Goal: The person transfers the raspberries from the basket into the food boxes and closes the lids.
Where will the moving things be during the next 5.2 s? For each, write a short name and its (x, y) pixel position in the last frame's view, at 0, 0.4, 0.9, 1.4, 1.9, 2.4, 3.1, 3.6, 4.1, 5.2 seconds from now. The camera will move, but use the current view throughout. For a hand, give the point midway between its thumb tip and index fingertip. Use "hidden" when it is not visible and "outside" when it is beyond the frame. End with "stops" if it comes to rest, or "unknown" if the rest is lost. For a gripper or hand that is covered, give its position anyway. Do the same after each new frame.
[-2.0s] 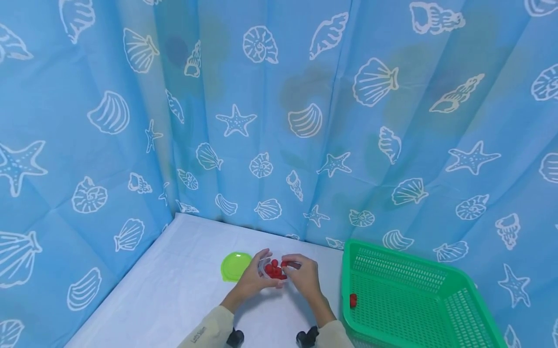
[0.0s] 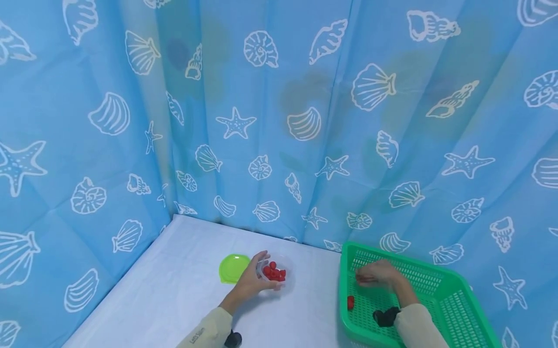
red raspberry: (350, 300) (350, 300) (350, 300) (350, 302) (349, 282) (348, 248) (305, 237) (289, 248) (286, 258) (284, 261)
right hand: (357, 270) (355, 290) (351, 291) (350, 292) (350, 278) (348, 244) (308, 233) (292, 243) (289, 253) (287, 256)

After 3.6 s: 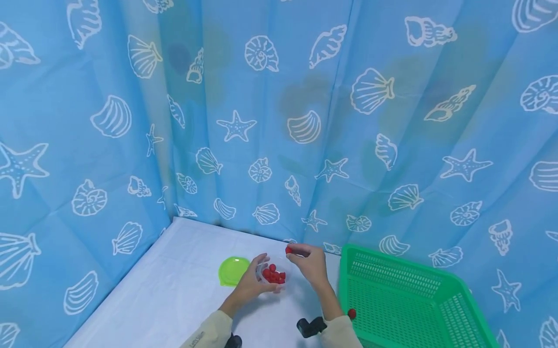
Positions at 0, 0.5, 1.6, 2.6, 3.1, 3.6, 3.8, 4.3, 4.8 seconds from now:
red raspberry: (289, 250) (286, 260) (284, 263) hidden hidden hidden hidden hidden hidden
right hand: (292, 246) (289, 255) (286, 259) (286, 256) (315, 224) (356, 242) (356, 263) (358, 292) (353, 303)

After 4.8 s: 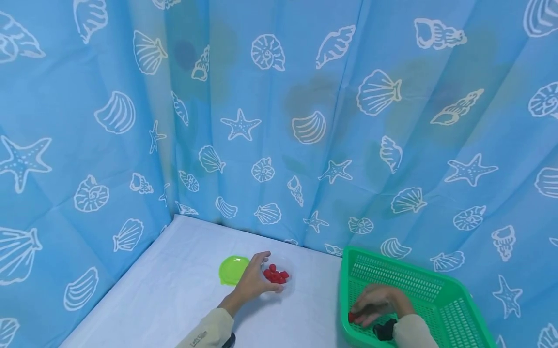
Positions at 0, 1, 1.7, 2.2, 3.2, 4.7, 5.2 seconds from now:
red raspberry: (351, 317) (355, 307) (346, 248) (319, 235) (284, 255) (282, 269) (282, 270)
right hand: (353, 305) (356, 296) (347, 245) (320, 233) (286, 250) (285, 264) (283, 265)

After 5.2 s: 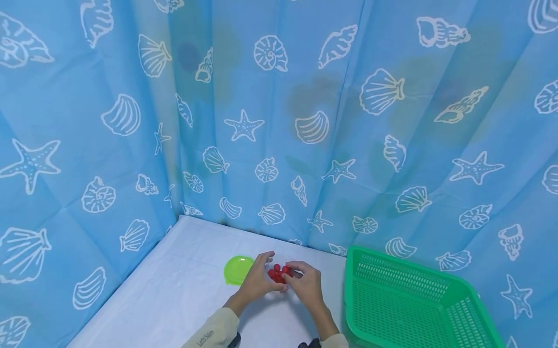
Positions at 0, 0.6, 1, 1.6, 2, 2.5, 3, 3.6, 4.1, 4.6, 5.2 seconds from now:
clear plastic food box: (279, 276) (279, 275) (279, 275) (280, 275) (280, 279) (280, 281) (280, 281) (280, 281) (286, 283) (282, 283) (280, 289)
lime green round lid: (239, 271) (239, 271) (239, 271) (239, 271) (239, 271) (239, 271) (243, 270) (264, 264) (279, 262) stops
left hand: (286, 264) (286, 265) (285, 264) (286, 265) (285, 269) (280, 269) (241, 257) (256, 250) (269, 245) (272, 247) (276, 264)
right hand: (287, 265) (288, 262) (295, 258) (302, 262) (301, 266) (301, 266) (304, 259) (302, 257) (301, 253) (288, 259) (291, 260)

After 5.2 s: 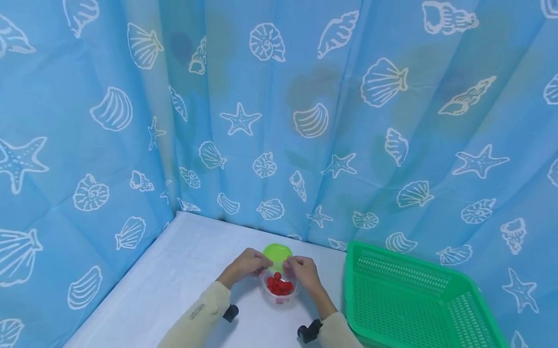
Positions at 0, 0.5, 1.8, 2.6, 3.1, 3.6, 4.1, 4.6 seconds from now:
lime green round lid: (277, 257) (277, 257) (279, 253) (285, 246) (281, 272) (276, 273) (274, 277) (274, 279)
left hand: (275, 260) (271, 258) (264, 235) (274, 242) (278, 249) (269, 253) stops
right hand: (290, 256) (288, 256) (306, 240) (305, 240) (292, 248) (297, 257) (298, 266) (299, 271)

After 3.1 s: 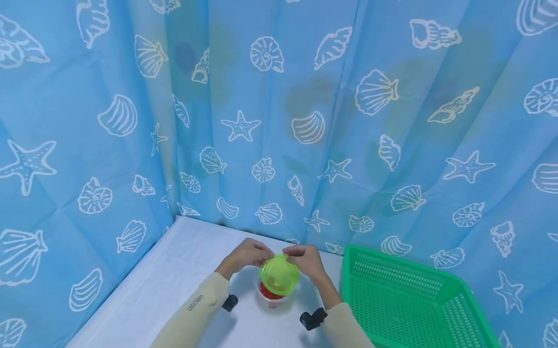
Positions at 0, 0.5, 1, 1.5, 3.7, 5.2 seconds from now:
clear plastic food box: (272, 291) (272, 291) (272, 291) (272, 291) (278, 279) (277, 280)
left hand: (277, 252) (267, 255) (268, 260) (269, 259) (272, 258) (270, 249)
right hand: (290, 250) (295, 260) (296, 269) (296, 273) (294, 260) (299, 256)

